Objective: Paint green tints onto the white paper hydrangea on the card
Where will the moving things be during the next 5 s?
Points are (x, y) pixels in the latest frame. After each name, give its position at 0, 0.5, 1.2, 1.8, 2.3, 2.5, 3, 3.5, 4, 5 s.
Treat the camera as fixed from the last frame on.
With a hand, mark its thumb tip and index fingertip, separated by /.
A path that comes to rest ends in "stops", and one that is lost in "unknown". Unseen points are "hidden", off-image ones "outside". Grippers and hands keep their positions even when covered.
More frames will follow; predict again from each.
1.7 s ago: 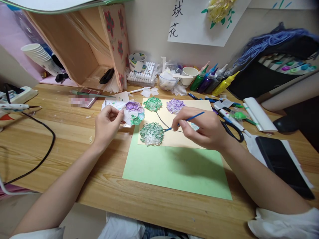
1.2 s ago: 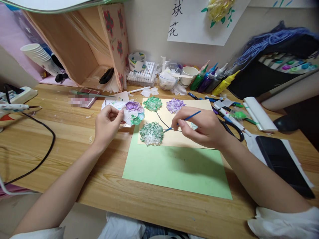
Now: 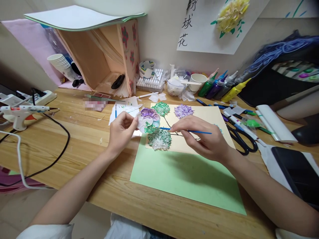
thin blue paintbrush: (182, 130) (199, 123) (189, 125) (190, 123) (187, 126) (189, 125) (186, 127) (189, 125) (189, 129) (191, 140)
right hand: (182, 132)/(172, 133) (199, 122)/(187, 128) (185, 123)/(182, 132) (186, 122)/(183, 131) (184, 124)/(183, 133) (185, 124)/(183, 133) (185, 124)/(183, 133) (186, 123)/(184, 132) (185, 128)/(183, 137) (184, 139)/(184, 146)

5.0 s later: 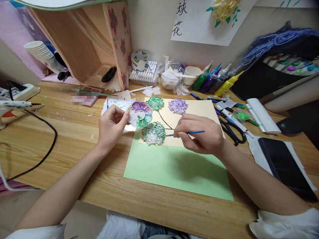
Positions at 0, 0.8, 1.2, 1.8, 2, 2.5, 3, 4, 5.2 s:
thin blue paintbrush: (184, 133) (180, 132) (183, 131) (179, 132) (188, 130) (177, 128) (177, 127) (175, 126) (203, 116)
right hand: (176, 133)/(176, 140) (174, 131)/(174, 138) (175, 130)/(174, 137) (174, 132)/(173, 139) (181, 130)/(174, 137) (172, 130)/(163, 130) (173, 129)/(164, 130) (173, 128)/(165, 129) (196, 114)/(187, 125)

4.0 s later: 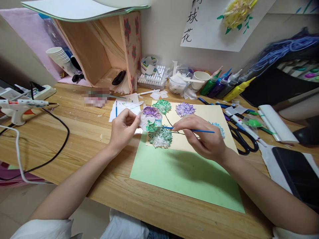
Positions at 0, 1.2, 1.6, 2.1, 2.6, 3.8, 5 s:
thin blue paintbrush: (185, 129) (215, 121) (190, 130) (193, 132) (191, 133) (187, 134) (185, 130)
right hand: (183, 131)/(175, 132) (208, 119)/(198, 129) (186, 130)/(182, 138) (187, 132)/(183, 140) (185, 133)/(181, 141) (182, 134)/(178, 141) (182, 130)/(178, 137)

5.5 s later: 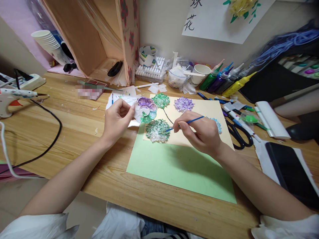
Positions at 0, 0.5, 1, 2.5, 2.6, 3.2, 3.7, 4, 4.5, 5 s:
thin blue paintbrush: (183, 124) (184, 123) (186, 123) (186, 119) (184, 120) (199, 109) (187, 125) (187, 124) (186, 124) (190, 122)
right hand: (179, 124)/(175, 131) (180, 123)/(176, 130) (182, 123)/(177, 130) (184, 121)/(174, 124) (183, 121)/(172, 125) (200, 105)/(186, 116) (183, 123)/(176, 131) (183, 123)/(176, 132) (183, 123)/(177, 131) (185, 121)/(176, 128)

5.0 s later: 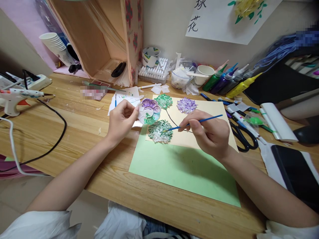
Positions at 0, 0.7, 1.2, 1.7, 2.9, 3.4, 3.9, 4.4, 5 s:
thin blue paintbrush: (193, 123) (189, 124) (185, 127) (186, 126) (188, 123) (189, 120) (192, 121) (189, 128) (183, 129)
right hand: (188, 122)/(180, 128) (184, 124)/(176, 131) (181, 126)/(176, 132) (183, 126)/(176, 131) (185, 124)/(175, 126) (189, 120)/(177, 124) (189, 120)/(180, 127) (184, 127)/(176, 133) (180, 130)/(174, 134)

